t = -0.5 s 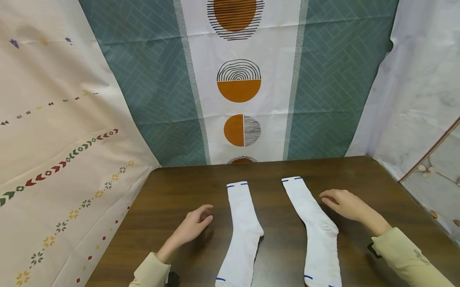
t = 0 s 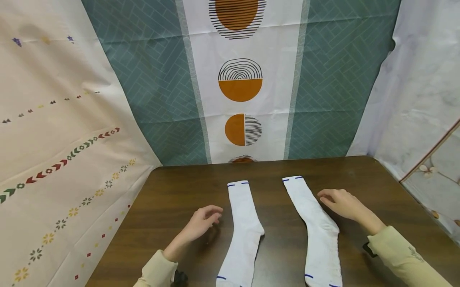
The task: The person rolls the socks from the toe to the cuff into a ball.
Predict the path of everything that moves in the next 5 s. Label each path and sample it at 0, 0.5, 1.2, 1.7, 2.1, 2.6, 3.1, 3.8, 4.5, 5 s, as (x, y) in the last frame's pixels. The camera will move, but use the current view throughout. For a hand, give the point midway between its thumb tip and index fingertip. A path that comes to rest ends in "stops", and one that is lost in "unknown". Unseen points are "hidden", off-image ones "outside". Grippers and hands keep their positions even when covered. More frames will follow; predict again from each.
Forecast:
left hand: (219, 214) (229, 214) (242, 217) (253, 219) (264, 223) (278, 233) (289, 244) (303, 247) (310, 238) (310, 235)
right hand: (318, 199) (319, 199) (317, 198) (317, 200) (317, 200) (315, 202) (314, 201) (312, 200) (307, 201) (300, 194)

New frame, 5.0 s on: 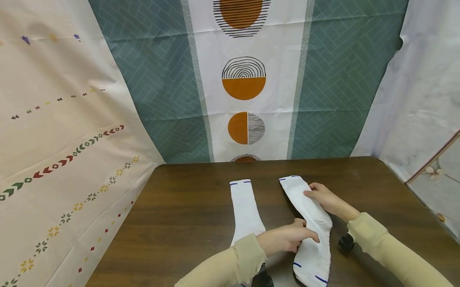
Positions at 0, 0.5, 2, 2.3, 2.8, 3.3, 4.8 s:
white sock with blue marks: (316, 223) (315, 225) (301, 220) (299, 220) (295, 220) (290, 221) (279, 223)
right hand: (303, 194) (306, 189) (295, 176) (292, 175) (288, 175) (284, 175) (274, 179)

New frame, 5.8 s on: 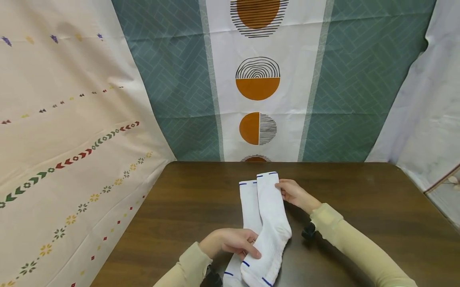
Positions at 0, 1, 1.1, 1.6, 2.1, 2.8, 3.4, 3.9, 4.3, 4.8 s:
white sock with blue marks: (274, 228) (263, 228) (262, 228) (256, 228) stops
left hand: (259, 257) (245, 258) (244, 258) (240, 261) (236, 265) (232, 266) (232, 265) (231, 264) (232, 257) (236, 250)
right hand: (271, 183) (262, 184) (260, 184) (254, 185) (255, 190) (258, 191) (257, 189) (257, 186) (252, 190) (249, 206)

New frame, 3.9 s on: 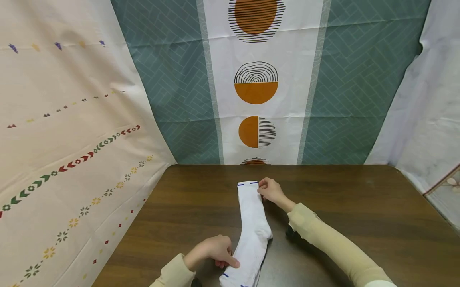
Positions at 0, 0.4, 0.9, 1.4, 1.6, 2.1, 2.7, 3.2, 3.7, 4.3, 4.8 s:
left hand: (229, 267) (231, 259) (234, 252) (236, 274) (233, 283) (234, 285) (237, 281) (233, 274) (232, 276) stops
right hand: (256, 188) (251, 193) (247, 208) (246, 224) (247, 230) (245, 244) (239, 278) outside outside outside outside

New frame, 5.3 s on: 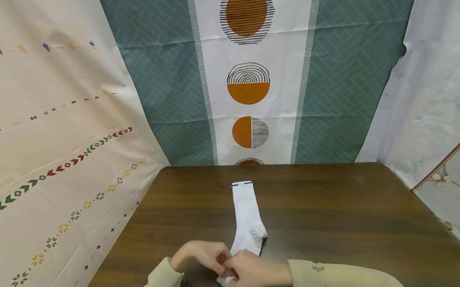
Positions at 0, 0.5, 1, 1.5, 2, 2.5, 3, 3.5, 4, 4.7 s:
left hand: (228, 278) (231, 275) (228, 276) (229, 274) (231, 275) (228, 282) (229, 280) (224, 274) (230, 272) (229, 267)
right hand: (232, 279) (235, 275) (236, 278) (237, 276) (237, 272) (237, 269) (239, 269) (239, 282) (238, 279) (239, 278)

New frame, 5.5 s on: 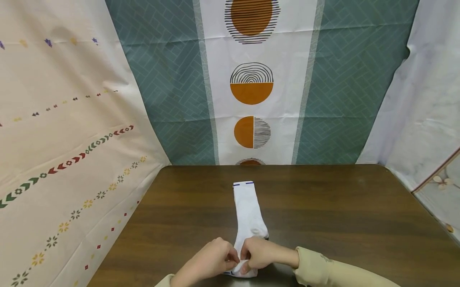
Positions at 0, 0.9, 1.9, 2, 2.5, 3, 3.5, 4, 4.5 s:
white sock with blue marks: (242, 270) (244, 267) (237, 264) (237, 265) (240, 263) (243, 259) (245, 257) (248, 254) (249, 254)
left hand: (235, 268) (235, 269) (237, 263) (237, 263) (236, 262) (239, 256) (242, 252) (240, 256) (238, 256)
right hand: (243, 271) (244, 265) (245, 268) (244, 267) (247, 265) (249, 261) (250, 259) (254, 255) (255, 252)

